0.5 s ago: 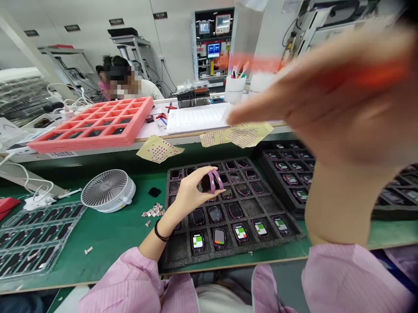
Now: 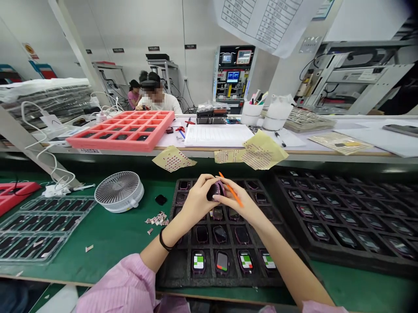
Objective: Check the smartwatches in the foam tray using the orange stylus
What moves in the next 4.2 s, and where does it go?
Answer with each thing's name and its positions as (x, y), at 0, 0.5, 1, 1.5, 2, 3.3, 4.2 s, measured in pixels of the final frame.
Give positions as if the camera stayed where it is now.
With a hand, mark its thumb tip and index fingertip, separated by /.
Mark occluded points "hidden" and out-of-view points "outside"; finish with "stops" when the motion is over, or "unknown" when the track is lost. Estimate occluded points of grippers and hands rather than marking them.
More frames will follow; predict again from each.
orange stylus: (231, 190) (248, 195) (261, 198) (290, 228) (253, 263) (248, 191) (245, 184)
purple smartwatch: (214, 190) (229, 194) (224, 190) (259, 227) (260, 234) stops
purple smartwatch: (221, 188) (236, 191) (245, 195) (281, 227) (282, 233) hidden hidden
purple smartwatch: (199, 262) (199, 262) (199, 262) (199, 262) (201, 261) (212, 183) (215, 185)
purple smartwatch: (222, 262) (222, 262) (222, 262) (222, 262) (222, 262) (230, 190) (230, 188)
left hand: (219, 196)/(223, 181) (233, 206)/(235, 187) (226, 201)/(228, 184) (263, 239)/(260, 224) (214, 258)/(208, 249) (218, 188)/(215, 175) (217, 181)/(219, 178)
right hand: (217, 197)/(214, 178) (233, 198)/(230, 182) (249, 194)/(241, 182) (277, 221)/(275, 218) (242, 256)/(240, 260) (234, 197)/(231, 184) (233, 186)/(228, 181)

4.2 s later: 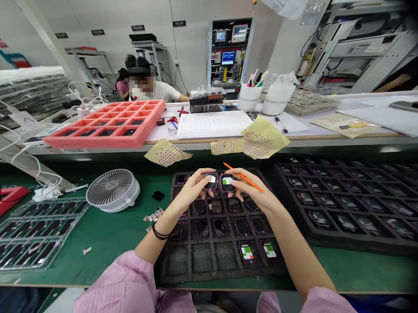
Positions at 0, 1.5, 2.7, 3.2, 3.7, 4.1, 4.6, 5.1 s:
purple smartwatch: (227, 183) (230, 183) (233, 185) (230, 179) (232, 182) (234, 184) (228, 183) (236, 184)
left hand: (213, 176)/(216, 172) (218, 182)/(215, 169) (212, 174)/(216, 176) (217, 182)/(214, 168) (216, 178)/(217, 180) (223, 189)/(219, 176) (214, 176)/(215, 176) (215, 177)/(217, 176)
right hand: (230, 180)/(225, 175) (233, 179)/(228, 174) (231, 177)/(229, 177) (231, 185)/(229, 171) (231, 181)/(229, 174) (233, 175)/(230, 176) (229, 189)/(225, 176) (232, 176)/(231, 177)

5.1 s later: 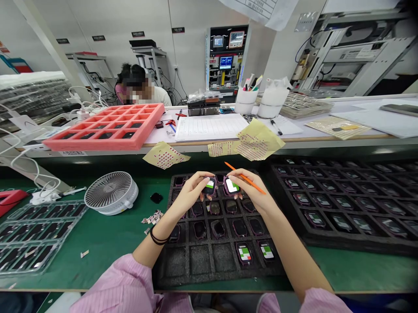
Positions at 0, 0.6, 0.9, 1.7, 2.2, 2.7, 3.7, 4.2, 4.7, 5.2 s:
orange stylus: (245, 177) (244, 177) (246, 177) (244, 176) (245, 177) (247, 175) (236, 183) (237, 190) (236, 192) (247, 177)
purple smartwatch: (208, 186) (210, 181) (208, 184) (209, 183) (207, 187) (211, 181) (215, 188) (214, 194) (215, 195) (209, 191)
purple smartwatch: (232, 185) (227, 181) (233, 183) (231, 181) (234, 185) (236, 182) (224, 187) (222, 192) (223, 193) (217, 189)
left hand: (212, 179)/(214, 177) (214, 185)/(212, 170) (212, 180)/(213, 177) (218, 189)/(213, 177) (214, 179)/(211, 181) (216, 187)/(215, 173) (219, 196)/(223, 180) (224, 201)/(223, 184) (223, 204)/(227, 185) (220, 199)/(220, 179)
right hand: (229, 178)/(227, 178) (228, 189)/(225, 173) (230, 179)/(228, 175) (226, 188)/(227, 175) (228, 178)/(230, 178) (232, 174)/(231, 176) (222, 182)/(216, 177) (221, 196)/(213, 186) (219, 200)/(212, 187) (244, 172)/(224, 170)

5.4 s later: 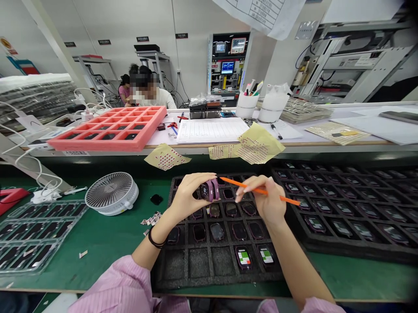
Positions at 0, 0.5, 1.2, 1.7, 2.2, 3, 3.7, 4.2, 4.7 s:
orange stylus: (260, 190) (260, 197) (259, 204) (268, 192) (242, 189) (248, 210) (211, 268) (226, 293) (242, 311)
purple smartwatch: (208, 191) (208, 190) (210, 193) (211, 193) (218, 193) (188, 208) (186, 256) (192, 281) (217, 298)
purple smartwatch: (216, 189) (215, 188) (217, 191) (219, 191) (225, 189) (227, 218) (198, 279) hidden hidden
left hand: (218, 199)/(217, 179) (217, 199)/(217, 179) (219, 200)/(220, 181) (222, 202)/(219, 182) (225, 207)/(223, 181) (196, 221)/(188, 197) (195, 275)/(189, 239) (201, 302)/(196, 263) outside/(220, 274)
right hand: (267, 178)/(244, 190) (257, 184)/(239, 201) (255, 190)/(237, 208) (260, 184)/(248, 201) (221, 192)/(240, 195) (228, 208)/(245, 215) (195, 270)/(207, 273) (213, 287)/(202, 265) (226, 276)/(209, 285)

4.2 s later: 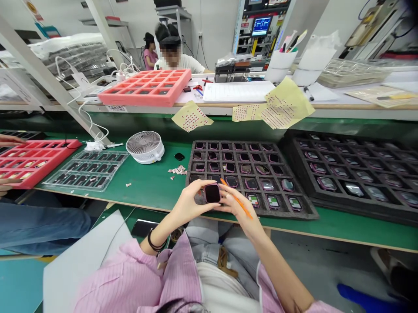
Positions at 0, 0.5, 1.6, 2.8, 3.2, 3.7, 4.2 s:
orange stylus: (238, 200) (249, 205) (244, 199) stops
purple smartwatch: (212, 193) (232, 199) (236, 199) (239, 204) stops
clear screen protector film: hidden hidden (222, 174) (232, 200) (216, 180) (227, 188) (239, 200)
left hand: (218, 204)/(216, 184) (238, 211)/(235, 185) (217, 181)/(216, 182) (222, 195)/(226, 199) (208, 180)/(213, 181) (220, 194)/(227, 192) (230, 214)/(245, 213)
right hand: (229, 194)/(220, 186) (240, 185)/(225, 194) (244, 187)/(225, 186) (248, 190)/(228, 190) stops

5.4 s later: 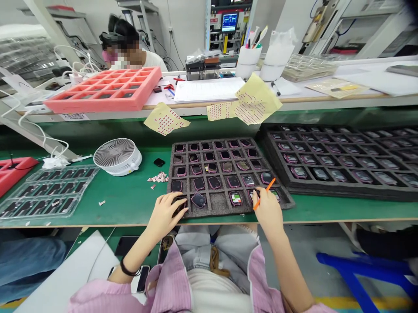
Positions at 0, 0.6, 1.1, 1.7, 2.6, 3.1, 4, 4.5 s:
orange stylus: (265, 194) (262, 189) (276, 188) (262, 186) (236, 155) (218, 153) stops
purple smartwatch: (236, 198) (236, 198) (236, 198) (236, 198) (206, 159) (195, 159) stops
purple smartwatch: (255, 196) (255, 194) (265, 189) (252, 186) (231, 157) (207, 154) (208, 157) (208, 158)
left hand: (187, 209)/(190, 200) (203, 210)/(203, 200) (203, 202)/(206, 201) (226, 199)/(224, 194) (213, 167)/(208, 154) (195, 156)/(197, 153) (199, 158)/(200, 154) (203, 164)/(197, 152)
right hand: (255, 190)/(254, 188) (254, 186)/(249, 189) (266, 183)/(257, 182) (254, 182)/(248, 179) (231, 158)/(230, 153) (210, 153)/(209, 151) (210, 156)/(209, 156) (212, 156)/(210, 156)

